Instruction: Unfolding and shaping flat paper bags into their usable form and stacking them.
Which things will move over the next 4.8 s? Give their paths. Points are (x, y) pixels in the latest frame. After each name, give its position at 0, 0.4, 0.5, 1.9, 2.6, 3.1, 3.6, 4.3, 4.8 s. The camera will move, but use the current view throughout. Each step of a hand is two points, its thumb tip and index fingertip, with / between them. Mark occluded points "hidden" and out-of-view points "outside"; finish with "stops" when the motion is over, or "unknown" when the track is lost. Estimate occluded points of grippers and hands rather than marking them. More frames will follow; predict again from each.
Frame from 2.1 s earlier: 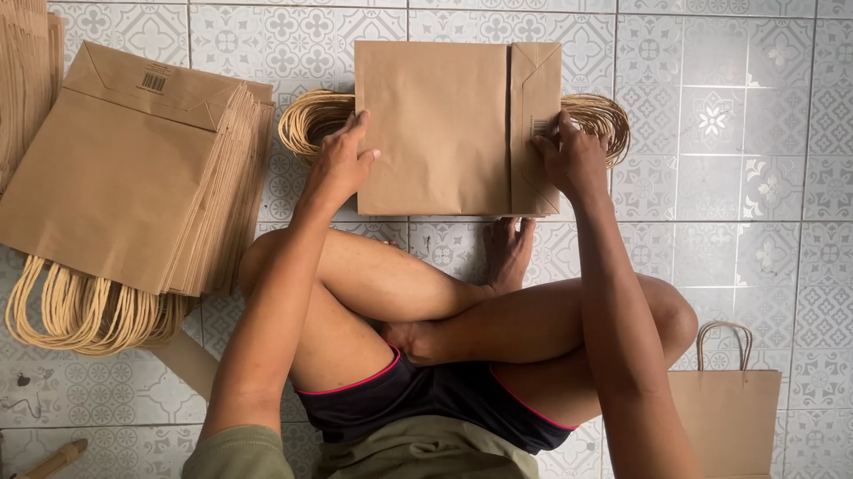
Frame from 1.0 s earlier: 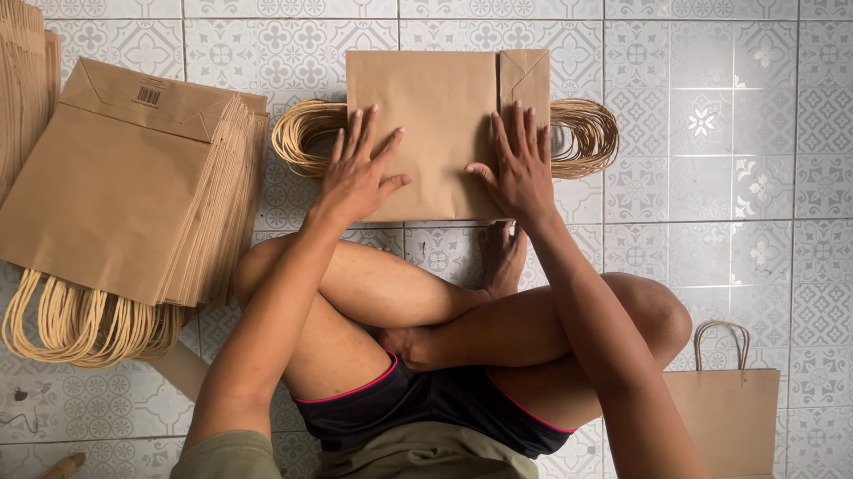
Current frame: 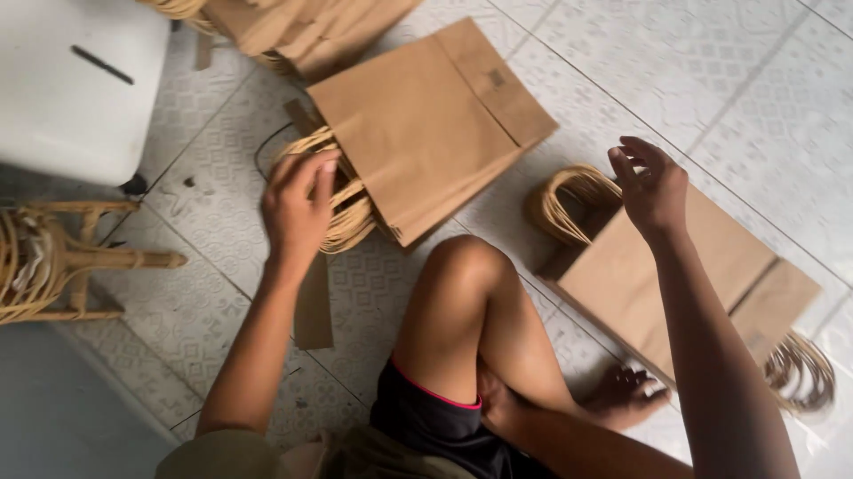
brown paper bag with twisted handles: (429, 126) (415, 117) (415, 118) (402, 71) (408, 79) (493, 180) (599, 390) outside outside
left hand: (331, 165)/(339, 155) (293, 192)/(275, 178) (291, 191)/(275, 179) (274, 178)/(278, 171) (242, 185)/(246, 180) (345, 284)/(312, 226) (379, 350)/(339, 231) outside outside
right hand: (609, 155)/(622, 141) (512, 127)/(537, 111) (514, 128)/(536, 112) (536, 96)/(551, 68) (569, 134)/(608, 102) (575, 325)/(603, 308) outside outside outside

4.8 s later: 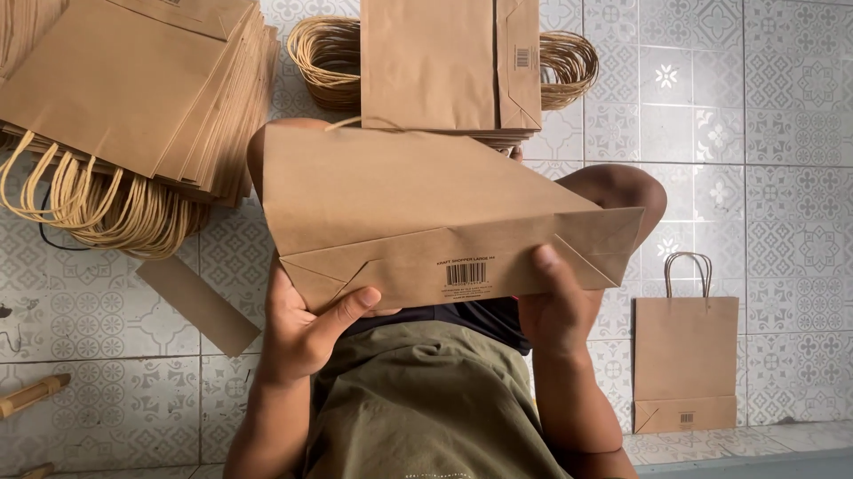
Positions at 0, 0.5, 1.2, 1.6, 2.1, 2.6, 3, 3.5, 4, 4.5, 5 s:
brown paper bag with twisted handles: (433, 206) (428, 217) (431, 225) (447, 236) (449, 238) (456, 234) (462, 235) (463, 245) (445, 229) (467, 243) (470, 227)
left hand: (361, 291)/(331, 230) (357, 284)/(351, 243) (420, 314)/(433, 274) (432, 333)/(435, 287) (445, 313)/(449, 335) (384, 303)/(400, 294) (408, 304)/(393, 337) (396, 312)/(406, 274) (388, 307)/(390, 272) (344, 340)/(372, 272) (381, 317)/(385, 272)
right hand: (547, 256)/(574, 229) (612, 289)/(576, 272) (532, 298)/(517, 284) (543, 298)/(524, 300) (473, 315)/(466, 326) (568, 297)/(512, 291) (506, 309)/(489, 308) (574, 310)/(584, 279) (596, 279)/(553, 257) (551, 299)/(561, 258) (532, 291)/(554, 237)

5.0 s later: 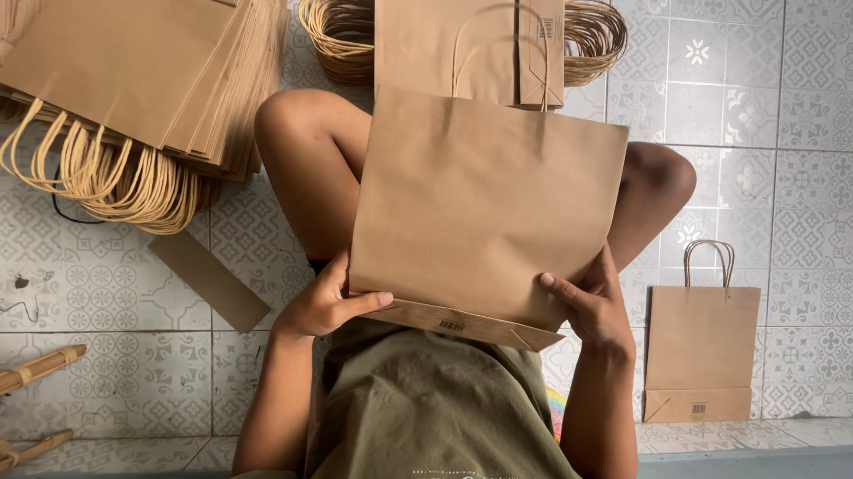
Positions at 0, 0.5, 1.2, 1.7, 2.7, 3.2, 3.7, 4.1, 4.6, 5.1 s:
brown paper bag with twisted handles: (482, 213) (479, 222) (483, 257) (480, 284) (480, 268) (471, 239) (493, 199) (466, 183) (565, 124) (412, 181)
left hand: (389, 302)/(394, 257) (387, 275)/(382, 261) (378, 255)/(369, 233) (389, 282)/(384, 262) (333, 221)/(375, 226) (315, 198)/(365, 210) (388, 246)/(383, 180) (359, 226)/(343, 167) (444, 269)/(399, 167) (347, 225)/(336, 251)
right hand: (545, 281)/(570, 225) (556, 279)/(566, 253) (584, 266)/(579, 249) (578, 291)/(595, 277) (624, 251)/(614, 247) (546, 261)/(554, 240) (590, 219)/(601, 184) (544, 264)/(593, 177) (556, 262)/(567, 273) (465, 261)/(490, 204)

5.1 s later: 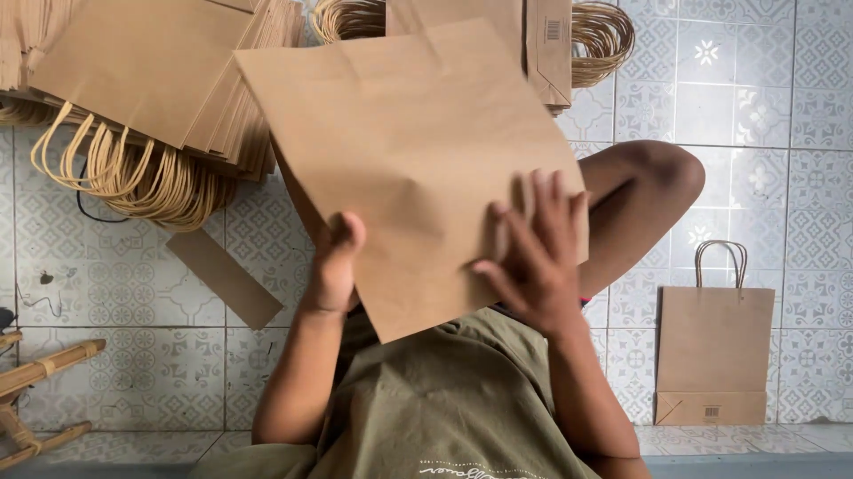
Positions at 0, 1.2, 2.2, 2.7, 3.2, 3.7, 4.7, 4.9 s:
brown paper bag with twisted handles: (420, 180) (457, 213) (464, 267) (458, 270) (420, 184) (402, 113) (522, 11) (512, 18)
left hand: (356, 223)/(345, 249) (347, 244)/(351, 241) (375, 258)/(377, 248) (370, 254)/(371, 245) (370, 164)/(265, 81) (333, 139)/(338, 96) outside (336, 6)/outside
right hand: (472, 259)/(498, 203) (556, 268)/(562, 251) (538, 285)/(536, 265) (540, 287)/(542, 268) (498, 265)/(487, 211) (527, 252)/(498, 164) (597, 43)/(617, 11) (588, 44)/(613, 18)

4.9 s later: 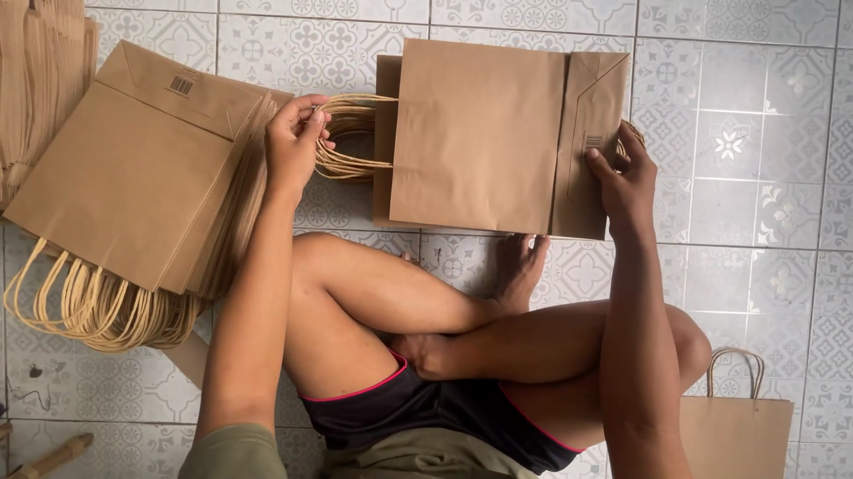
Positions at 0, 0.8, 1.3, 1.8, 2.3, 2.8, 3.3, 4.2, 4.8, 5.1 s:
brown paper bag with twisted handles: (504, 138) (502, 144) (497, 144) (492, 145) (487, 144) (488, 145) (480, 119) stops
brown paper bag with twisted handles: (133, 165) (133, 165) (133, 165) (133, 165) (133, 165) (133, 165) (133, 165) (115, 179) (133, 182) (127, 165)
left hand: (319, 114)/(325, 99) (316, 129)/(317, 111) (317, 132)/(319, 116) (308, 136)/(318, 118) (336, 126)/(333, 108) (399, 160)/(398, 130) (335, 155)/(329, 137) (57, 316)/(21, 323) (72, 317)/(50, 319) outside
right hand: (593, 149)/(623, 119) (586, 159)/(616, 121) (573, 158)/(608, 126) (568, 163)/(601, 127) (566, 155)/(605, 125) (556, 157)/(591, 140) (551, 136)/(572, 112) (224, 135)/(223, 93) (231, 145)/(233, 107) (282, 186)/(302, 139)

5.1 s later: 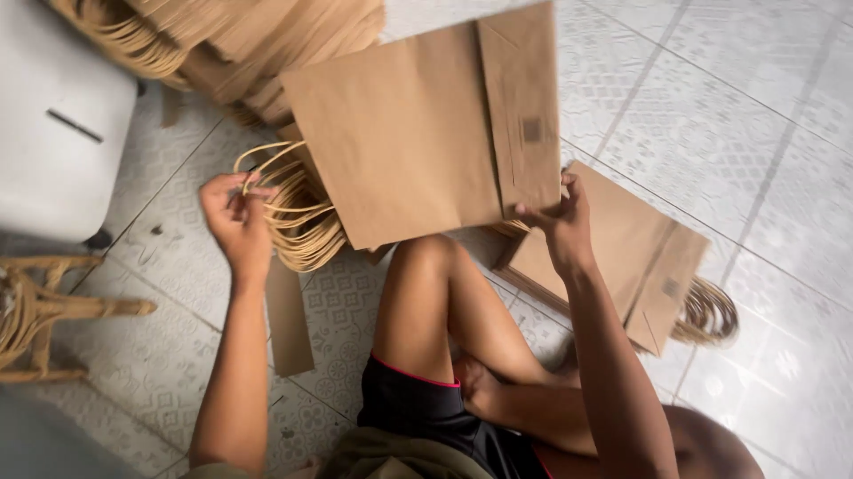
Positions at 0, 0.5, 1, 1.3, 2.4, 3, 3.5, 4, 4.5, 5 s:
brown paper bag with twisted handles: (433, 133) (586, 309) (577, 326) (570, 331) (549, 336) (551, 323) (630, 276) (615, 271) (618, 273) (633, 277)
left hand: (255, 187)/(237, 182) (462, 227)/(469, 195) (459, 252)/(441, 190) (432, 247)/(428, 199) (397, 253)/(404, 194) (414, 234)/(412, 184) (494, 228)/(525, 201) (557, 279)/(544, 233) (575, 341)/(582, 266) (586, 349)/(600, 294)
right hand: (515, 207)/(549, 183) (681, 404)/(692, 392) (690, 429)/(697, 423) (685, 432)/(691, 425) (673, 441)/(664, 423) (664, 457)/(664, 411) (683, 405)/(704, 388) (646, 393)/(650, 385) (694, 401)/(685, 376) (685, 389)/(675, 378)

